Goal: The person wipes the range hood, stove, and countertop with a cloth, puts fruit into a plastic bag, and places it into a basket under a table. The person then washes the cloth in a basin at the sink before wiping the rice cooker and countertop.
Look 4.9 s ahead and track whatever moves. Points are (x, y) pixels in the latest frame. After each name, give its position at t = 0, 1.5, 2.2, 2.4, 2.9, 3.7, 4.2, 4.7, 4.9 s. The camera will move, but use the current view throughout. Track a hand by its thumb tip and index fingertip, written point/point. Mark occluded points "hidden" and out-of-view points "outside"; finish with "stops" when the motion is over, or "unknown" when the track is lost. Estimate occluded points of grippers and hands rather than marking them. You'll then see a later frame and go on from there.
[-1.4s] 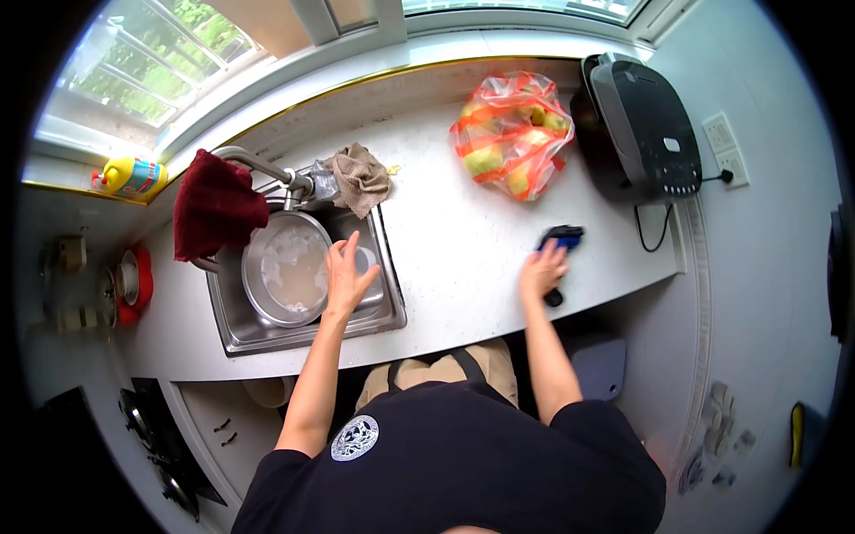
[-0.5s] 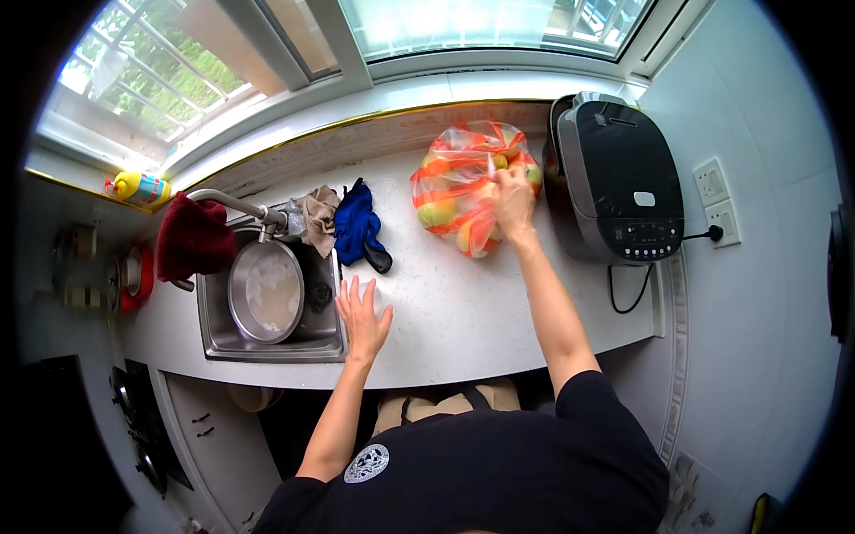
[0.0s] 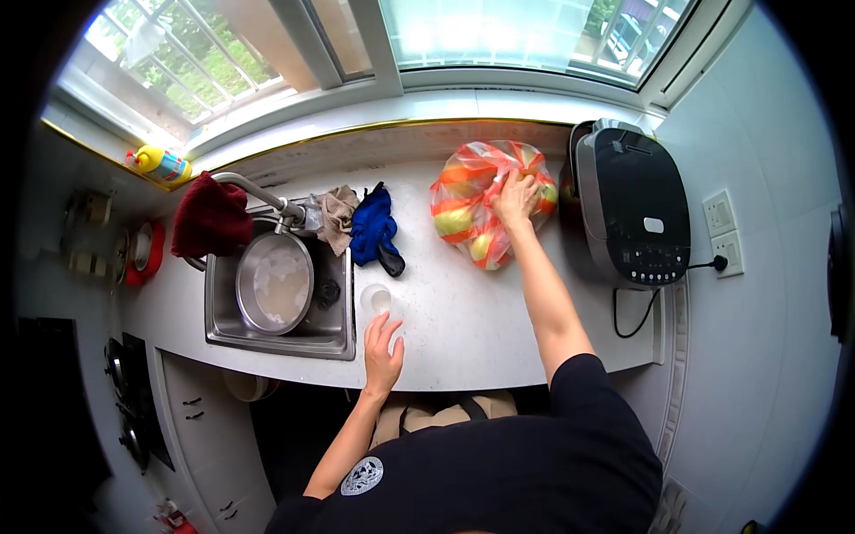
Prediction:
orange-striped plastic bag of yellow fruit: (490, 200) (489, 215) (470, 230) (456, 243) (458, 267) outside outside outside outside
left hand: (399, 339)/(400, 322) (409, 254)/(416, 244) (368, 236)/(380, 228) (360, 233)/(375, 228) (369, 206)/(390, 198) outside outside outside outside
right hand: (497, 193)/(514, 172) (470, 226)/(482, 202) (582, 288)/(594, 290) (533, 278)/(566, 267) (590, 277)/(577, 272) outside outside outside outside

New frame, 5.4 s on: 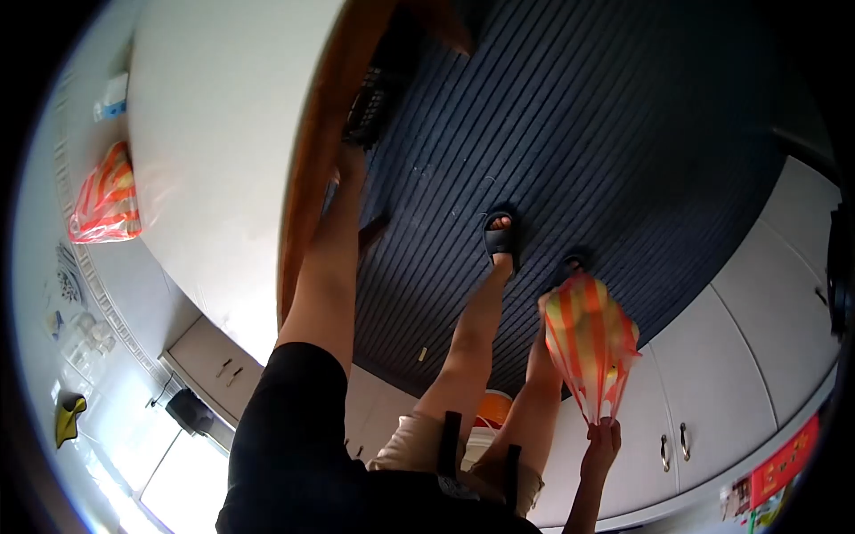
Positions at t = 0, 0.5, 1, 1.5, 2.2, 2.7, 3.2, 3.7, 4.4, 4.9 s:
orange-striped plastic bag of yellow fruit: (589, 340) (580, 293) (586, 320) (412, 374) (400, 204) (416, 198) (430, 194) (437, 201) (414, 199) (398, 198)
dark plastic basket: (374, 100) (381, 104) (411, 185) (417, 192) stops
red plastic bag: hidden hidden (390, 138) (390, 138) (390, 138) (390, 138) (409, 125) (415, 152) (412, 196) hidden
left hand: (355, 145)/(334, 142) (356, 139)/(348, 131) (459, 242)/(457, 234) (446, 315)/(470, 302) (430, 265)/(447, 258) (406, 250)/(414, 247) (399, 149)/(383, 132) (437, 204)/(438, 198) (450, 243)/(445, 235) (344, 181)/(338, 181)
right hand: (607, 420)/(602, 428) (614, 376)/(615, 380) (619, 420)/(620, 415) (463, 516)/(472, 482) (365, 277)/(368, 271) (395, 273)/(395, 264) (427, 252)/(422, 238) (448, 231)/(437, 210) (488, 252)/(482, 238) (530, 286)/(529, 271)

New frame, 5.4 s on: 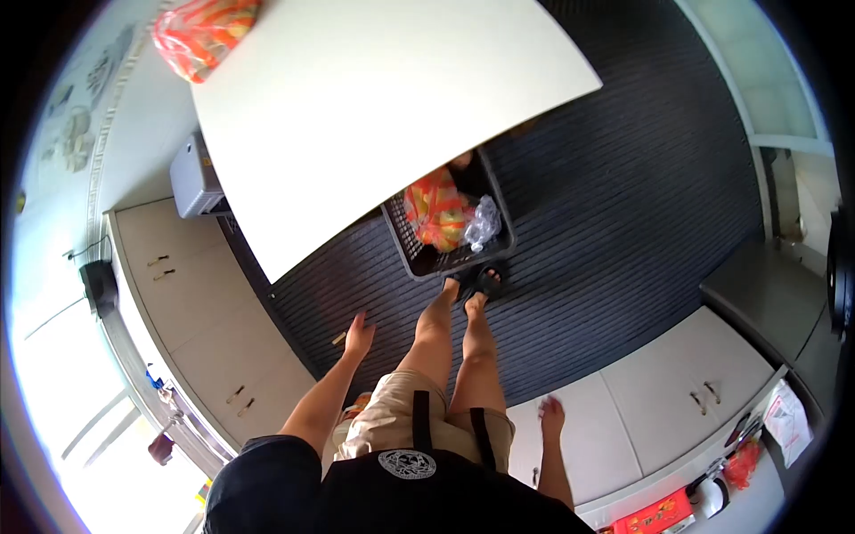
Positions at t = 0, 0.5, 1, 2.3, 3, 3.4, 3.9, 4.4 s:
blue and dark grey cloth: (154, 379) (154, 379) (154, 379) (154, 379) (154, 379) (154, 379) (154, 383) (123, 311)
clear plastic cup: hidden hidden hidden (146, 383) (134, 377) (115, 364) stops
left hand: (374, 324)/(363, 309) (364, 379)/(363, 369) (371, 404)/(374, 398) (197, 394)/(202, 393) (197, 415)/(201, 426) (198, 402)/(203, 423) stops
right hand: (545, 401)/(545, 398) (577, 420)/(576, 418) (607, 360)/(607, 355) (144, 339)/(143, 335) (137, 378)/(130, 374) (119, 367)/(112, 364) (159, 387)/(151, 386) (120, 318)/(115, 312)

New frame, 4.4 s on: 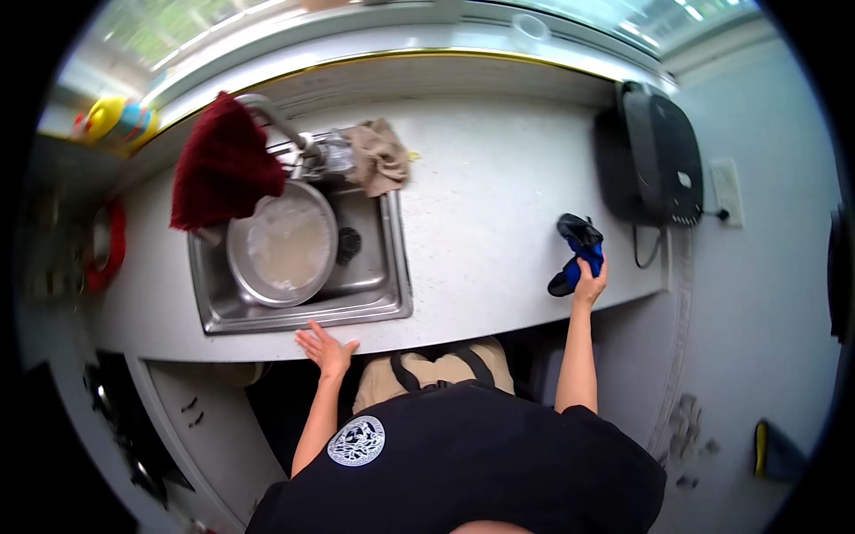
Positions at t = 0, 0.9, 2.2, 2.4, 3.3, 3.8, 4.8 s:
blue and dark grey cloth: (578, 251) (537, 224) (507, 130) (452, 123) (505, 200) (410, 208) (416, 293)
beige cloth with silver scouring pad: (374, 155) (374, 155) (379, 148) (378, 154) (293, 324) (287, 361) (213, 387)
left hand: (356, 344)/(307, 321) (473, 239)/(458, 220) (402, 172)/(362, 141) (379, 161)/(353, 138) (288, 336)/(273, 330) (281, 376)/(264, 370) (201, 400)/(195, 393)
right hand: (579, 257)/(596, 246) (545, 239)/(552, 215) (497, 130)/(500, 117) (445, 131)/(441, 113) (498, 201)/(504, 182) (432, 200)/(428, 176) (412, 299)/(422, 278)

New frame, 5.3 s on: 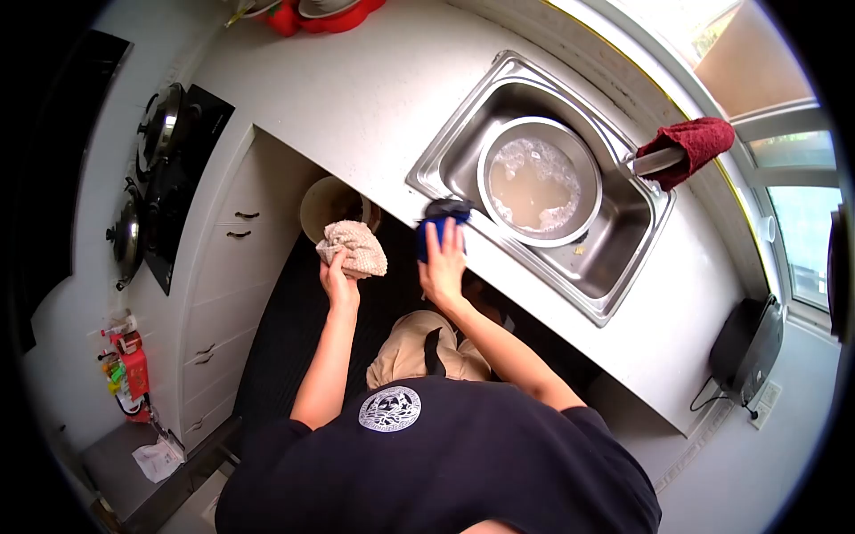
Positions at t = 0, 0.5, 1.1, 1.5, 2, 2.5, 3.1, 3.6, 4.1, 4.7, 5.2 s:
blue and dark grey cloth: (441, 226) (424, 167) (508, 68) (580, 88) (536, 205) (542, 134) (541, 214) (569, 173) (549, 190) (529, 190) (537, 191)
beige cloth with silver scouring pad: (353, 248) (332, 271) (348, 147) (410, 93) (459, 59) stops
left hand: (342, 249)/(332, 237) (322, 273)/(309, 262) (343, 146)/(336, 134) (409, 82)/(406, 72) (487, 135)/(491, 107) (484, 158)/(477, 160) (485, 176)/(477, 154) (484, 175)/(481, 148) (499, 175)/(508, 150) (521, 163)/(531, 190) (529, 177)/(541, 184)
right hand: (425, 263)/(434, 225) (421, 187)/(424, 157) (495, 78)/(496, 57) (576, 91)/(579, 82) (528, 206)/(550, 197) (534, 136)/(540, 129) (562, 235)/(570, 239) (550, 148)/(555, 135) (531, 186)/(559, 178) (533, 175)/(545, 176) (550, 167)/(551, 174)

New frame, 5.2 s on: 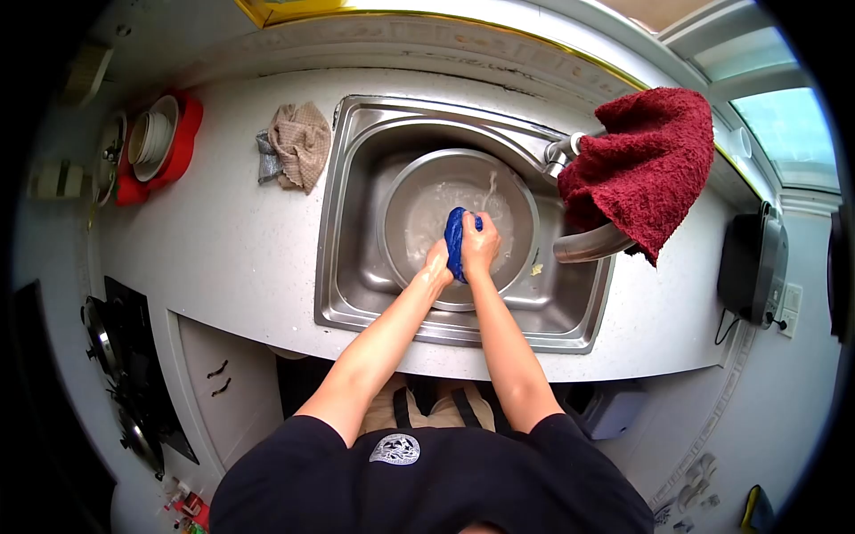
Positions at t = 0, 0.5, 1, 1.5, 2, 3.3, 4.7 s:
blue and dark grey cloth: (458, 242) (454, 225) (460, 215) (460, 243) (480, 246) (452, 244) (450, 265)
left hand: (444, 226)/(460, 228) (411, 230)/(410, 229) (446, 231)/(440, 204) (440, 247)/(423, 235) (483, 261)/(490, 249) (427, 272)/(431, 267) (433, 267)/(434, 253)
right hand: (457, 220)/(464, 223) (482, 213)/(490, 204) (456, 225)/(462, 201) (473, 258)/(485, 240) (493, 242)/(478, 225) (478, 276)/(482, 266) (457, 250)/(460, 225)

